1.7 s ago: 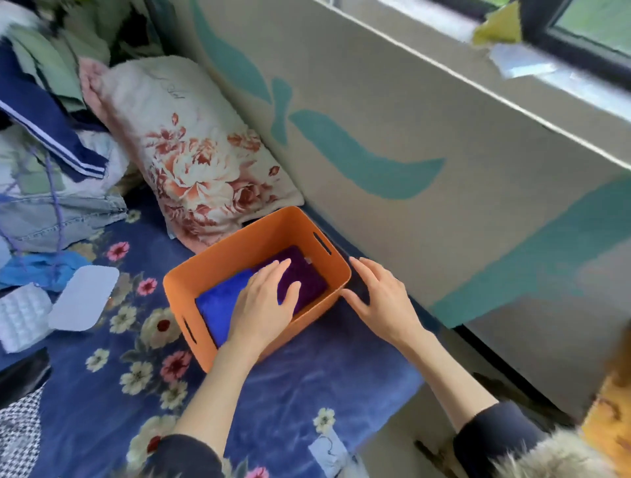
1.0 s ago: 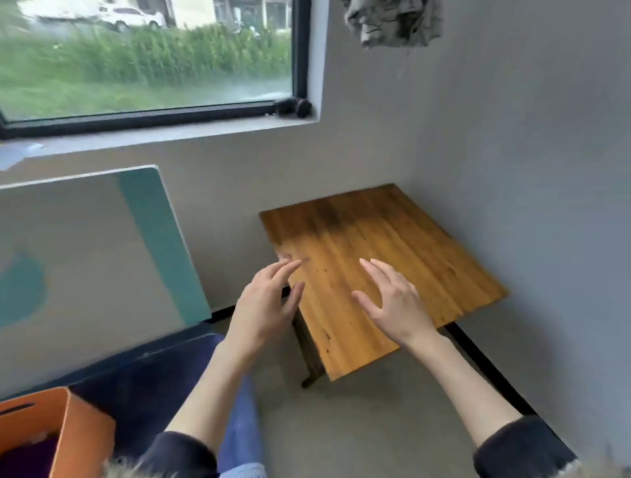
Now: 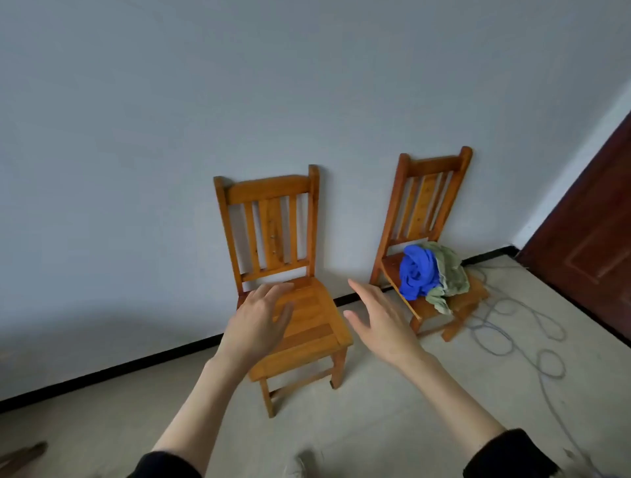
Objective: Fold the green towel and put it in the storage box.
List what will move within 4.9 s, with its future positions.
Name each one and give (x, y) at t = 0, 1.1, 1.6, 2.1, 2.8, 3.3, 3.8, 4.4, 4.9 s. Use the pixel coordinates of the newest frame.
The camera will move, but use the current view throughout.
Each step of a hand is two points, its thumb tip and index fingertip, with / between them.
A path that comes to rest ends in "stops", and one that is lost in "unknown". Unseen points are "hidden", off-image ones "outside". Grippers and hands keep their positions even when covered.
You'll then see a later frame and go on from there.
green striped towel: (449, 273) (449, 273) (454, 271) (450, 272) (518, 217) (497, 209) (461, 237) (313, 348) outside
left hand: (294, 297)/(295, 278) (445, 254)/(444, 251) (443, 268)/(441, 267) (438, 268)/(439, 268) (531, 168)/(527, 166) (528, 139)/(525, 148) (495, 176)/(490, 183) (350, 312)/(324, 319) outside
right hand: (344, 307)/(350, 273) (489, 264)/(489, 263) (459, 277)/(460, 280) (470, 274)/(467, 277) (542, 150)/(537, 150) (548, 120)/(543, 118) (501, 144)/(498, 145) (322, 244)/(315, 247) outside/(65, 345)

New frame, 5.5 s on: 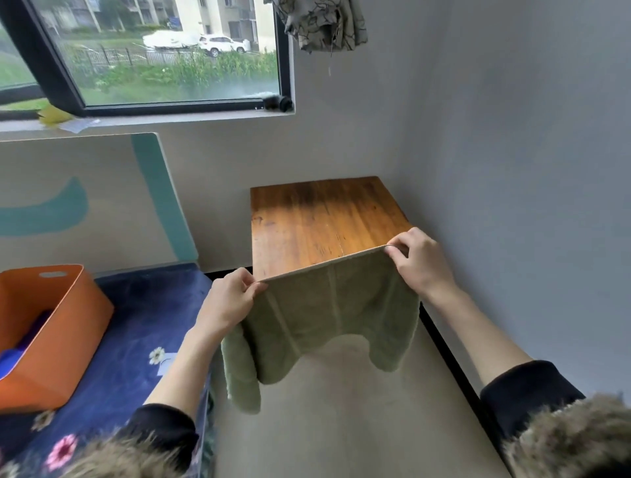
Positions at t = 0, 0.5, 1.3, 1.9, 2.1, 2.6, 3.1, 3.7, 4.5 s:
green striped towel: (323, 306) (325, 251) (328, 228) (320, 245) (328, 246) (323, 238) stops
left hand: (261, 280)/(253, 288) (279, 228)/(267, 234) (298, 197)/(297, 198) (271, 234)/(275, 227) (269, 231)/(267, 228) (272, 224)/(271, 222) (267, 218)/(262, 216) (274, 233)/(275, 228) (330, 239)/(332, 234)
right hand: (387, 245)/(388, 250) (379, 201)/(384, 204) (366, 187)/(369, 190) (317, 229)/(320, 227) (299, 237)/(306, 233) (299, 238)/(306, 231) (299, 238)/(305, 231) (299, 238)/(305, 231) (362, 230)/(367, 229)

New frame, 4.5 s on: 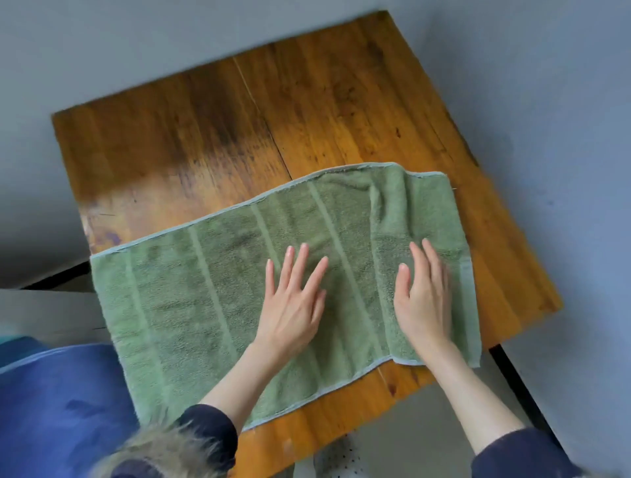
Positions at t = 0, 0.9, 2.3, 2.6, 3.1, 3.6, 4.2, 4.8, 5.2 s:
green striped towel: (296, 281) (339, 271) (331, 270) (351, 292) (405, 270) (442, 252) (327, 360) (322, 313) (321, 313)
left hand: (321, 290)/(321, 260) (407, 283)/(407, 252) (389, 256)/(402, 236) (408, 200)/(433, 184) (450, 151)/(457, 148) (497, 59)/(492, 64) (235, 182)/(261, 179) (174, 315)/(190, 314) (169, 319)/(192, 311)
right hand: (405, 262)/(411, 242) (480, 217)/(490, 191) (450, 231)/(450, 211) (493, 242)/(500, 230) (584, 202)/(582, 205) outside (483, 388)/(485, 385) (298, 463)/(289, 451) (284, 470)/(283, 451)

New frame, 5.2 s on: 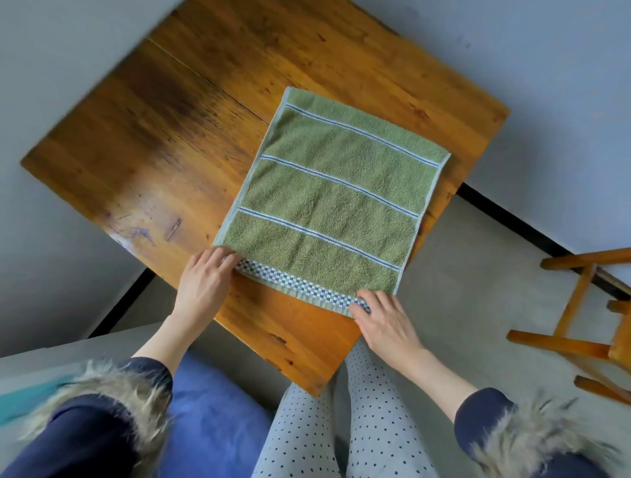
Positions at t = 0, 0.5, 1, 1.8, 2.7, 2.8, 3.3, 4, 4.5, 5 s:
green striped towel: (333, 202) (331, 204) (343, 179) (305, 174) (314, 118) (299, 135) (330, 129) (329, 161) outside (322, 219)
left hand: (221, 267)/(234, 257) (232, 270)/(238, 261) (233, 199)/(250, 197) outside unknown
right hand: (367, 329)/(360, 314) (396, 340)/(373, 312) (451, 241)/(431, 235) (608, 83)/(546, 85) outside outside outside outside outside (460, 219)/(445, 225)

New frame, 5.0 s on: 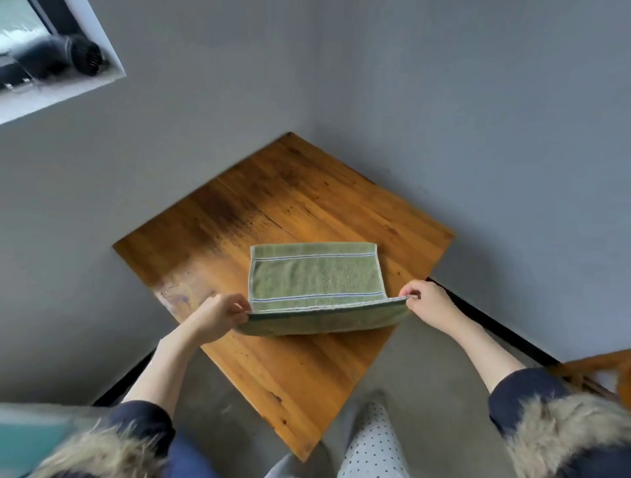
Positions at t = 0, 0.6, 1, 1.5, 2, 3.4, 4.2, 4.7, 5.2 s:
green striped towel: (317, 291) (324, 297) (321, 284) (320, 291) (320, 290) (294, 276) (321, 263) (330, 273) (332, 274)
left hand: (245, 316)/(248, 314) (252, 291)/(258, 292) (255, 257)/(257, 258) (261, 258)/(261, 257) (287, 288)/(282, 272) (234, 291)/(231, 290) (333, 277)/(333, 269) (350, 300)/(353, 291) (356, 312)/(360, 301)
right hand: (410, 297)/(399, 300) (399, 281)/(394, 281) (380, 246)/(375, 246) (375, 253)/(370, 253) (347, 279)/(352, 261) (283, 296)/(286, 277) (367, 278)/(358, 277) (364, 255)/(355, 269) (356, 262)/(359, 263)

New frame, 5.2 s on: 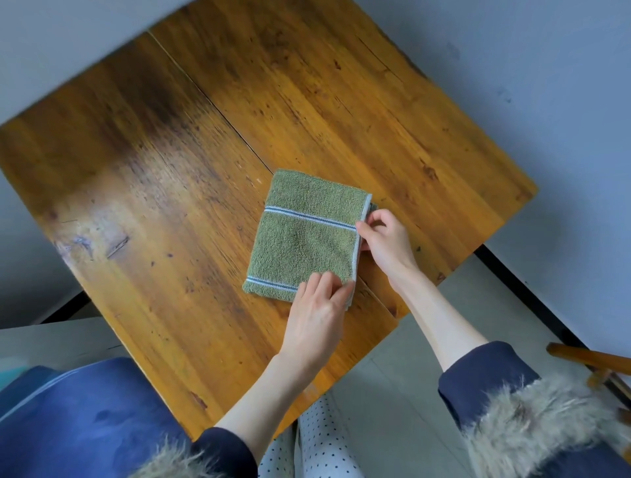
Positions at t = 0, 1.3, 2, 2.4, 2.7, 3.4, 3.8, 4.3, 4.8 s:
green striped towel: (309, 237) (321, 243) (316, 242) (311, 248) (307, 274) (242, 344) outside outside outside
left hand: (336, 303)/(345, 288) (324, 228)/(324, 196) (271, 226)/(268, 207) (275, 225)/(269, 227) (274, 269)/(270, 257) (206, 381)/(196, 344) outside outside outside
right hand: (352, 223)/(357, 226) (342, 231)/(349, 204) (362, 233)/(375, 223) (349, 235)/(367, 247) (341, 256)/(349, 265) (277, 322)/(272, 292) (117, 456)/(92, 421) outside outside

